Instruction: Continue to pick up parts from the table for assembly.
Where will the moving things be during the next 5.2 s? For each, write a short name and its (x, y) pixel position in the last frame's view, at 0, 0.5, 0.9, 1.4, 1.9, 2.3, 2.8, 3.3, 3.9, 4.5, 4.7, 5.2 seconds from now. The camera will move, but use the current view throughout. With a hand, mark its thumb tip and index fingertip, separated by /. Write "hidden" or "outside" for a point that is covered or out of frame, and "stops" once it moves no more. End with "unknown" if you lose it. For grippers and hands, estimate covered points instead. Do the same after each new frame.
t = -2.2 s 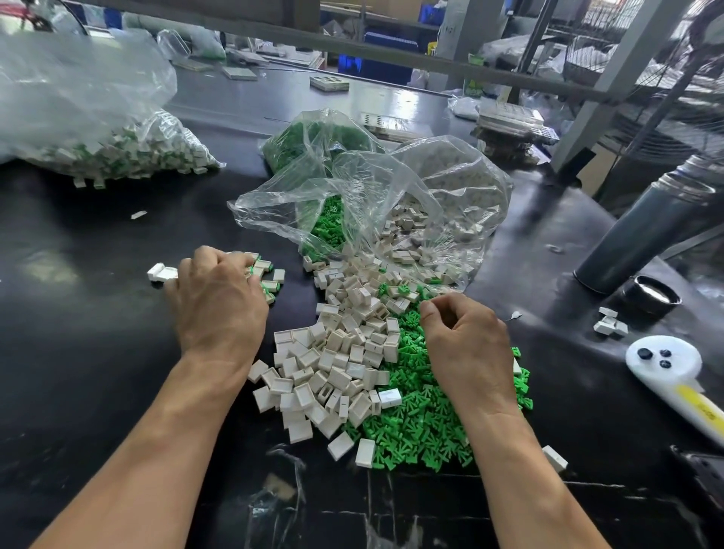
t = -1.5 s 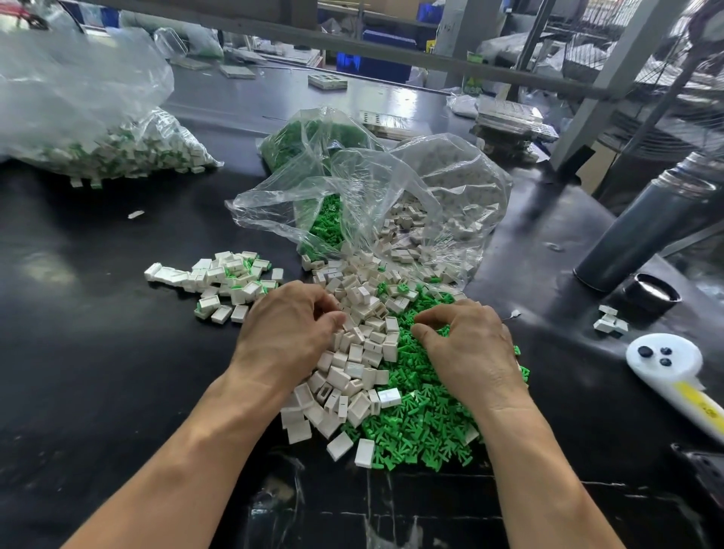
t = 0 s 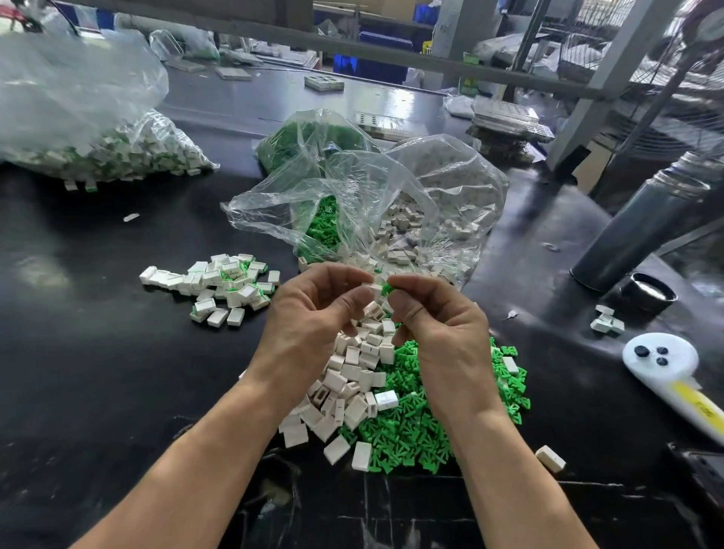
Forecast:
small white plastic housing: (372, 290) (372, 295) (370, 299) (368, 313) (370, 313) (382, 305) (404, 313) (406, 312) (404, 310) stops
small green plastic clip: (387, 290) (378, 288) (381, 293) (375, 313) (385, 309) (394, 305) (416, 314) (419, 312) hidden hidden hidden hidden
left hand: (371, 293)/(370, 283) (375, 300)/(371, 289) (374, 303)/(370, 290) (361, 318)/(379, 308) (362, 317)/(381, 305) (385, 312)/(389, 302) (409, 321)/(412, 312) (414, 320)/(413, 310) (409, 317)/(412, 308) (408, 315)/(411, 308) stops
right hand: (393, 298)/(392, 284) (385, 305)/(385, 291) (385, 304)/(385, 303) (379, 324)/(377, 321) (380, 321)/(375, 319) (430, 270)/(387, 304) (422, 279)/(381, 313) (422, 279)/(380, 307) (421, 277)/(376, 309) (421, 278)/(373, 306) (421, 276)/(376, 310) (418, 275)/(369, 309)

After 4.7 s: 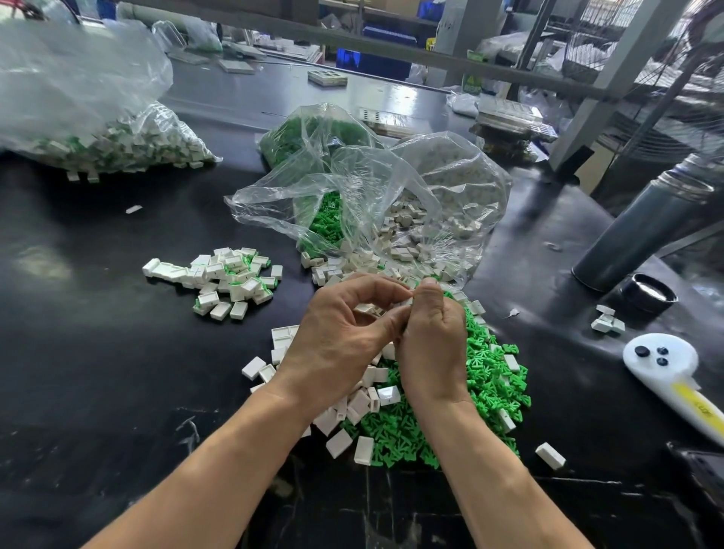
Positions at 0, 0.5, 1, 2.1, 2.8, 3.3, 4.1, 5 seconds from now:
small white plastic housing: (405, 303) (403, 303) (373, 284) (374, 294) (370, 285) (372, 291) stops
left hand: (413, 310)/(413, 302) (407, 310)/(409, 303) (380, 295)/(379, 280) (371, 301)/(379, 286) (368, 289)/(369, 278) (369, 296)/(373, 287) (370, 291)/(372, 282) (371, 289)/(374, 280)
right hand: (425, 272)/(380, 306) (422, 272)/(372, 305) (387, 289)/(384, 285) (385, 295)/(382, 292) (382, 299)/(386, 286) (374, 306)/(383, 292) (372, 305)/(374, 293) (387, 294)/(384, 296)

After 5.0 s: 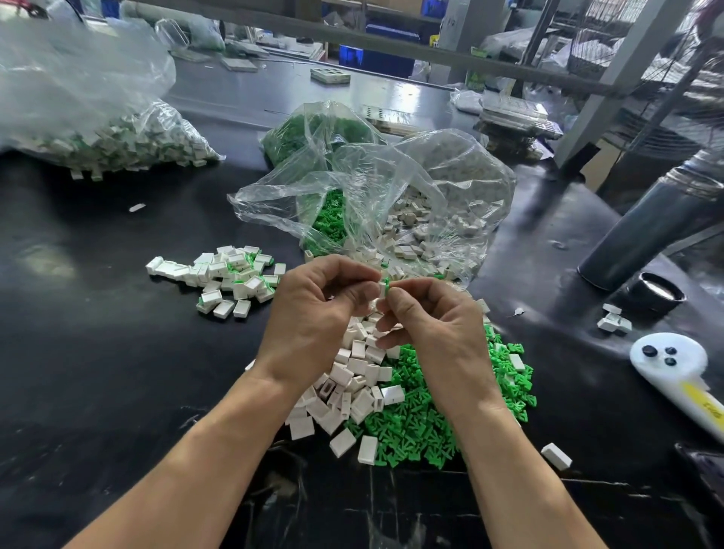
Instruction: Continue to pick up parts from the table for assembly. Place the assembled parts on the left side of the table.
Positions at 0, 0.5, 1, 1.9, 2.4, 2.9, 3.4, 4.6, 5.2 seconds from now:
small green plastic clip: hidden hidden hidden hidden hidden hidden hidden (409, 282) (392, 288)
left hand: (376, 288)/(378, 278) (386, 302)/(387, 285) (371, 295)/(366, 278) (334, 293)/(331, 285) (351, 301)/(338, 300) (337, 281)/(333, 272) (347, 281)/(349, 262) (376, 296)/(381, 278) (379, 297)/(384, 282)
right hand: (392, 292)/(388, 295) (390, 293)/(390, 302) (409, 282)/(405, 290) (404, 292)/(403, 305) (412, 292)/(411, 302) (433, 305)/(430, 304) (413, 308)/(417, 313) (410, 287)/(412, 275) (393, 298)/(398, 283)

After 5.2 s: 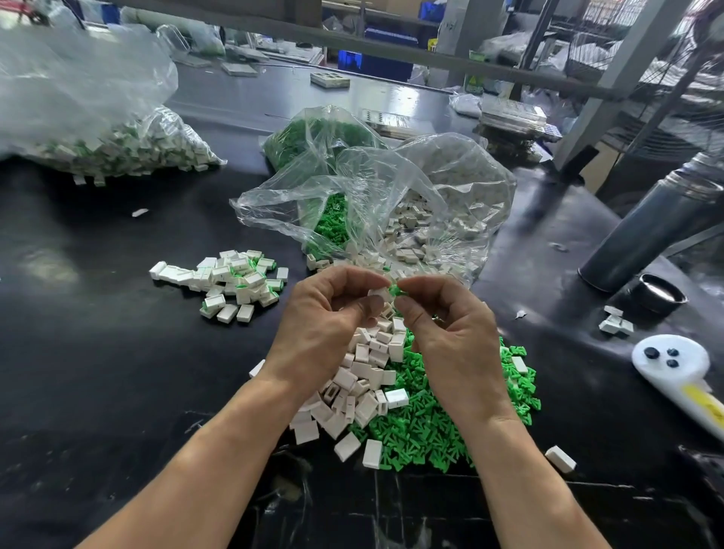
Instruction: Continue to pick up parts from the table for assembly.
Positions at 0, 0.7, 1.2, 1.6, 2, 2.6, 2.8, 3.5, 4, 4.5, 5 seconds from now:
small white plastic housing: (380, 295) (381, 300) (386, 301) (383, 297) (376, 302) (377, 310) (379, 303) (380, 297) (394, 290) (398, 291) (405, 293)
small green plastic clip: (395, 291) (391, 299) (395, 299) (393, 299) hidden hidden hidden hidden (408, 288) (412, 290) (417, 292)
left hand: (381, 300)/(387, 285) (382, 302)/(382, 291) (385, 304)/(386, 293) (383, 301)/(384, 292) (372, 307)/(381, 301) (364, 315)/(378, 312) (370, 308)/(381, 305) (384, 307)/(388, 288) (400, 303)/(396, 288) (404, 303)/(400, 288) (413, 305)/(408, 287)
right hand: (396, 301)/(400, 286) (395, 306)/(391, 293) (402, 302)/(398, 303) (398, 304)/(399, 303) (388, 311)/(390, 308) (385, 317)/(388, 314) (391, 309)/(390, 305) (394, 296)/(393, 309) (417, 258)/(382, 315) (420, 260)/(391, 312) (423, 263)/(381, 300)

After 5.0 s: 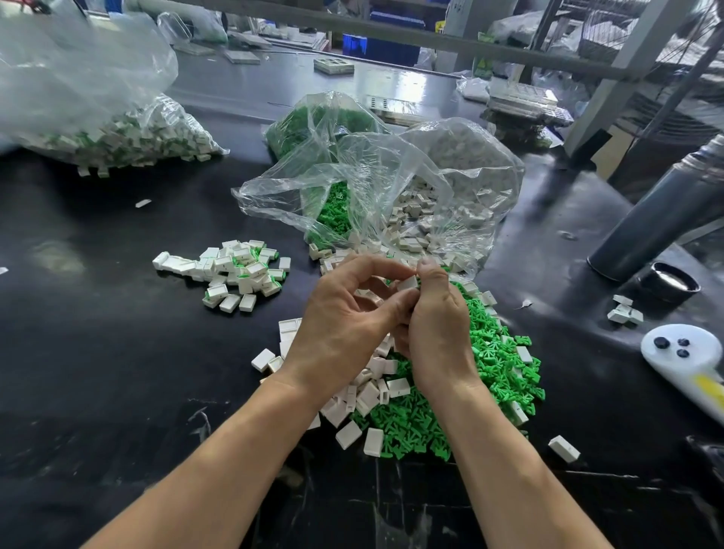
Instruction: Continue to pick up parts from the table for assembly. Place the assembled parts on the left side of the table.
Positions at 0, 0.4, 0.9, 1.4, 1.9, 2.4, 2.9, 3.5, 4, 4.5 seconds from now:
small white plastic housing: (406, 283) (408, 285) (408, 286) (405, 285) (384, 279) (380, 279) hidden hidden hidden hidden
small green plastic clip: (419, 282) hidden hidden hidden hidden (393, 278) hidden hidden hidden hidden
left hand: (415, 295)/(410, 276) (415, 294)/(411, 280) (417, 295)/(412, 282) (416, 295)/(411, 281) (394, 288)/(392, 269) (390, 288)/(390, 270) (384, 294)/(383, 280) (273, 265)/(275, 257) (326, 281)/(329, 271) (327, 290)/(335, 283)
right hand: (425, 252)/(382, 289) (424, 260)/(377, 276) (427, 256)/(388, 262) (426, 252)/(371, 284) (397, 272)/(394, 289) (411, 269)/(399, 290) (409, 275)/(403, 288) (410, 281)/(404, 294) (428, 280)/(423, 296) (436, 302)/(432, 303)

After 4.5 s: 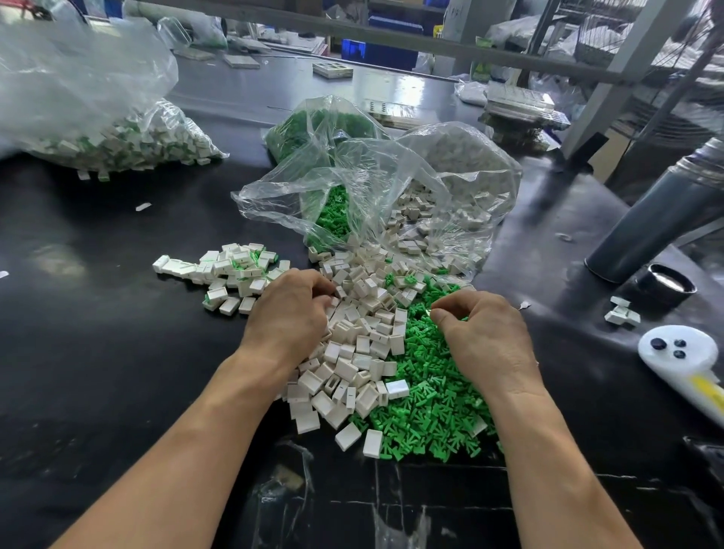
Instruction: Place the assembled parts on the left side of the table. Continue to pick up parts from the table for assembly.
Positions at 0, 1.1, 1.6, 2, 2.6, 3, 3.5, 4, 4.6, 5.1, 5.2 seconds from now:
small white plastic housing: hidden (371, 274) (378, 281) (385, 274) (380, 284) (379, 283) (377, 285) (378, 288) (378, 296) stops
small green plastic clip: hidden (404, 279) (389, 283) (390, 284) (397, 276) (390, 279) (389, 283) (388, 288) (385, 296) hidden hidden
left hand: (327, 292)/(335, 285) (371, 283)/(371, 271) (387, 290)/(386, 274) (386, 289)/(384, 265) (384, 293)/(387, 273) (384, 291)/(386, 271) (380, 292)/(386, 275) (379, 296)/(382, 285) (368, 302)/(382, 291) stops
right hand: (435, 304)/(431, 305) (411, 281)/(411, 277) (400, 285)/(396, 284) (398, 283)/(396, 284) (408, 276)/(404, 276) (395, 283)/(397, 279) (391, 288)/(392, 283) (393, 294)/(391, 290) (388, 306)/(386, 303) (391, 309)/(388, 309) (392, 307)/(386, 303)

